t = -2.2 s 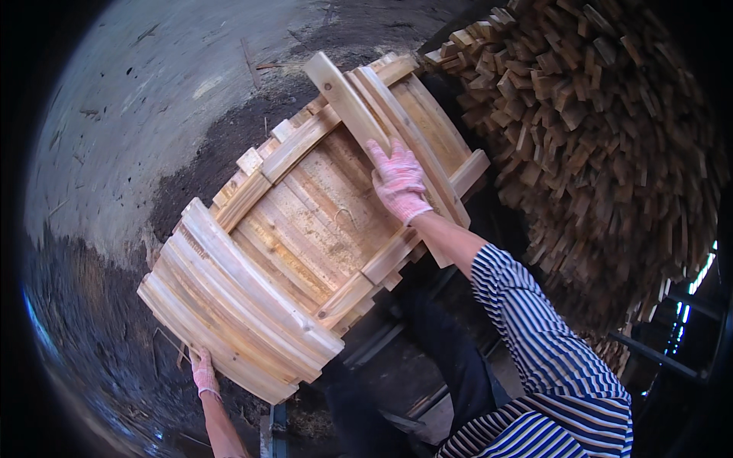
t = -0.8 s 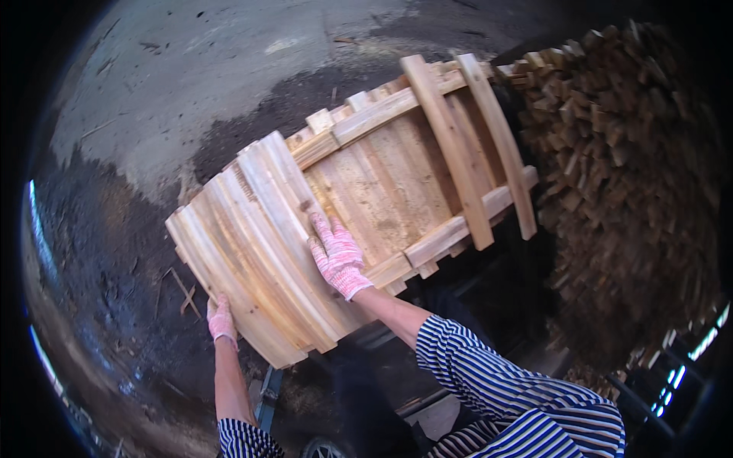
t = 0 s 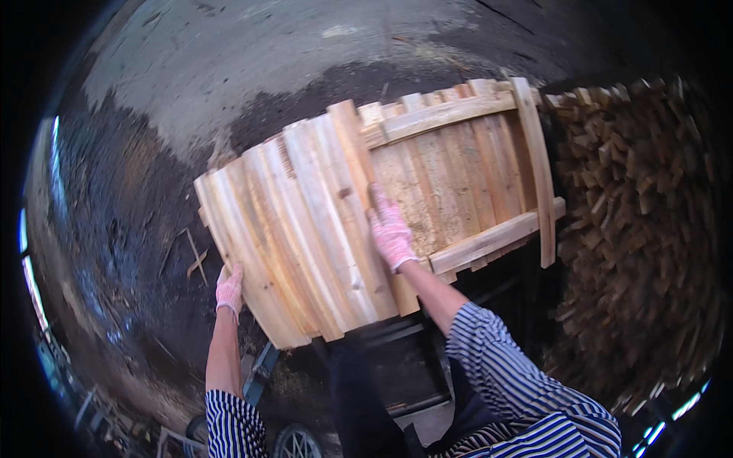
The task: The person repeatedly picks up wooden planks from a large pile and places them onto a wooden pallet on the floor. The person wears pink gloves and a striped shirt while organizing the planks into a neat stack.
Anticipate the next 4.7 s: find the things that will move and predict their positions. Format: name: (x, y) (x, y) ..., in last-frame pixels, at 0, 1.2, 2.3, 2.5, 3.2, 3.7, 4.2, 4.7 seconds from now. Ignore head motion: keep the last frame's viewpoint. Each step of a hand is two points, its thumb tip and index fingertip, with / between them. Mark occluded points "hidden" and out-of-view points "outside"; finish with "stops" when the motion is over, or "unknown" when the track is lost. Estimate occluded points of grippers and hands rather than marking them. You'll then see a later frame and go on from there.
wide wooden plank: (372, 206) (385, 234) hidden hidden hidden hidden hidden hidden
left hand: (236, 267)/(235, 262) (294, 242)/(280, 226) unknown
right hand: (366, 215)/(374, 185) (386, 253)/(411, 208) unknown

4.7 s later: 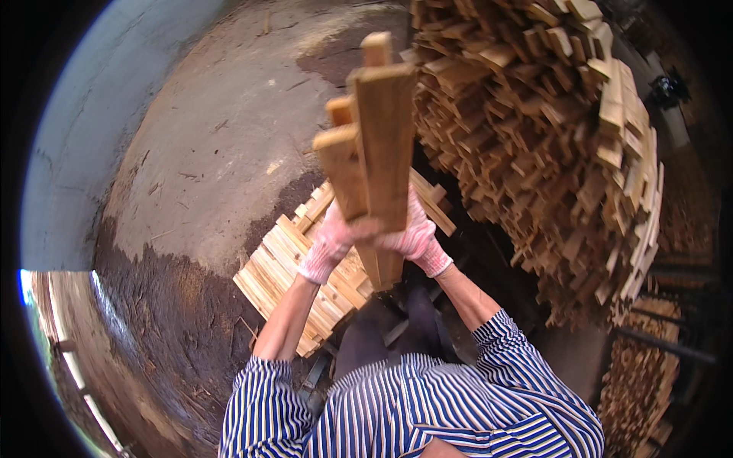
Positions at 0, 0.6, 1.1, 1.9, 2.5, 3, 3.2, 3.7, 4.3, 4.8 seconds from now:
bundle of wooden planks: (376, 183) (338, 248) (320, 263) (310, 283) (317, 267) (327, 253) (327, 253) (334, 246) (329, 251) (329, 251)
left hand: (386, 223)/(379, 193) (342, 239)/(337, 229) (307, 246)/(316, 244) (291, 273)/(298, 274) (293, 268)/(308, 266) (328, 264)/(300, 249) (326, 271)/(297, 249) (322, 272)/(298, 250) (333, 278)/(326, 258) (372, 178)/(360, 155)
right hand: (372, 240)/(395, 171) (351, 236)/(342, 214) (360, 222)/(365, 214) (302, 280)/(303, 261) (326, 257)/(327, 240) (355, 233)/(358, 213) (355, 231)/(357, 212) (338, 246)/(347, 226) (472, 293)/(491, 295) (518, 226)/(539, 195)

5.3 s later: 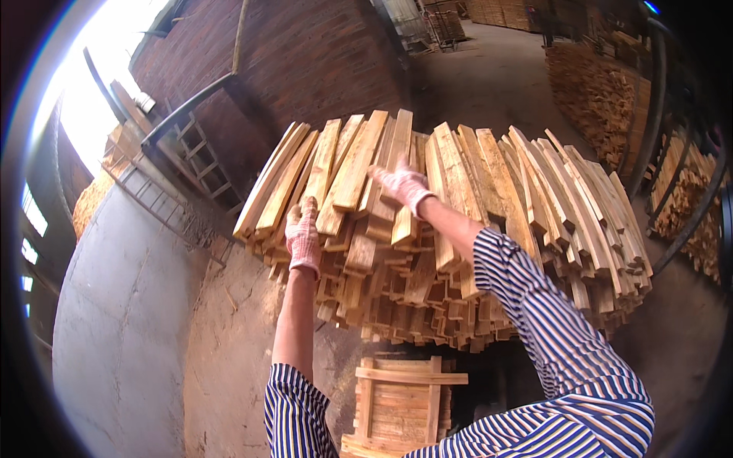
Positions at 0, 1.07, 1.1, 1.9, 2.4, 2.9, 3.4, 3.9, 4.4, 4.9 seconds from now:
bundle of wooden planks: (364, 169) (395, 194) (387, 202) (338, 401) outside outside outside outside (390, 453) (385, 426)
left hand: (307, 201)/(299, 202) (381, 195)/(391, 202) (366, 213)/(382, 219) (338, 423)/(329, 403) outside outside outside outside outside (396, 440)/(373, 440)
right hand: (373, 180)/(401, 157) (405, 203)/(426, 190) (400, 222)/(418, 200) (374, 449)/(375, 418) outside outside/(366, 457) (391, 444)/(384, 434) outside/(381, 456) (394, 431)/(386, 423) (389, 424)/(386, 414)

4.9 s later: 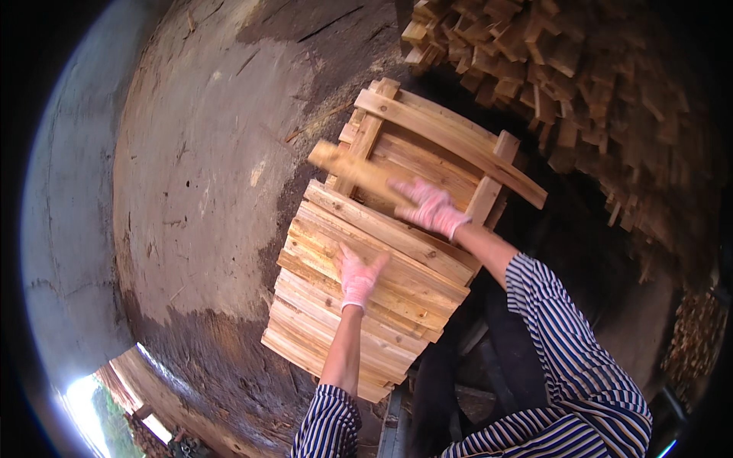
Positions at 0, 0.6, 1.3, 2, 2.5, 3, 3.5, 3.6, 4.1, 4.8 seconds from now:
long wooden plank: (456, 140) (454, 129) (291, 293) (300, 249) stops
left hand: (392, 252)/(345, 236) (397, 276)/(348, 248) (418, 352)/(383, 361) (378, 378)/(352, 355) (473, 202)/(335, 102) unknown
right hand: (394, 216)/(390, 190) (458, 153)/(446, 130) (311, 294)/(294, 304) (549, 279)/(564, 232) unknown

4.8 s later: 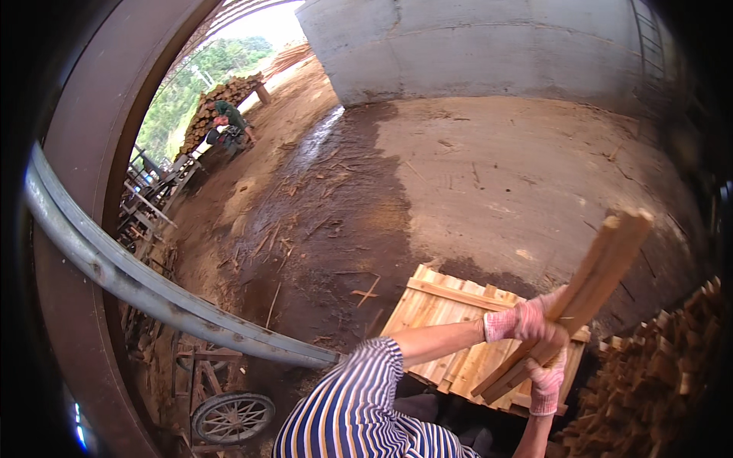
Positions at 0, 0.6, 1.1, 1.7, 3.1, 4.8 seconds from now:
bundle of wooden planks: (564, 311) (481, 339) (509, 348) (502, 347) (524, 353) (524, 353)
left hand: (545, 333)/(558, 306) (485, 350)/(497, 335) (501, 334)/(500, 339) (511, 319)/(509, 335) (675, 281)/(680, 253) (693, 368)/(695, 363)
right hand: (530, 361)/(556, 328) (480, 347)/(501, 333) (516, 346)/(530, 344) (511, 348)/(531, 344) (542, 405)/(563, 409) (583, 381)/(602, 361)

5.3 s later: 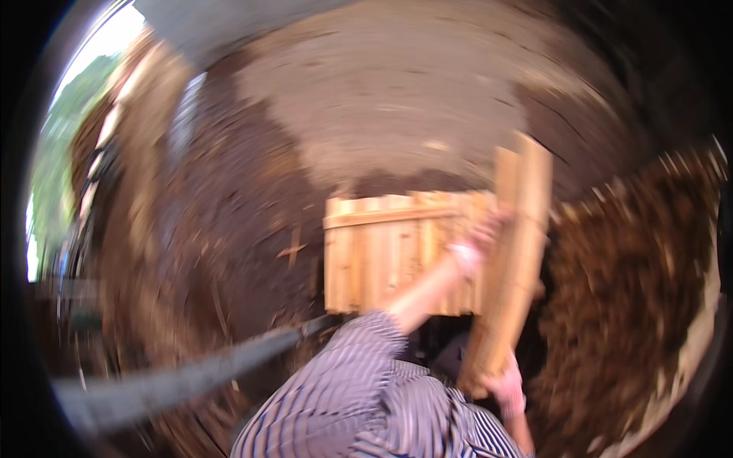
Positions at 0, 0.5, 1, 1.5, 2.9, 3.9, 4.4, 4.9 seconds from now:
bundle of wooden planks: (511, 263) (455, 255) (479, 253) (487, 257) (576, 285) hidden hidden hidden
left hand: (493, 216)/(511, 212) (448, 266)/(451, 248) (463, 232)/(464, 235) (463, 225)/(466, 231) (699, 132)/(685, 114) unknown
right hand: (482, 372)/(503, 339) (442, 272)/(456, 252) (476, 260)/(491, 246) (491, 243)/(500, 233) (588, 306)/(603, 293) unknown

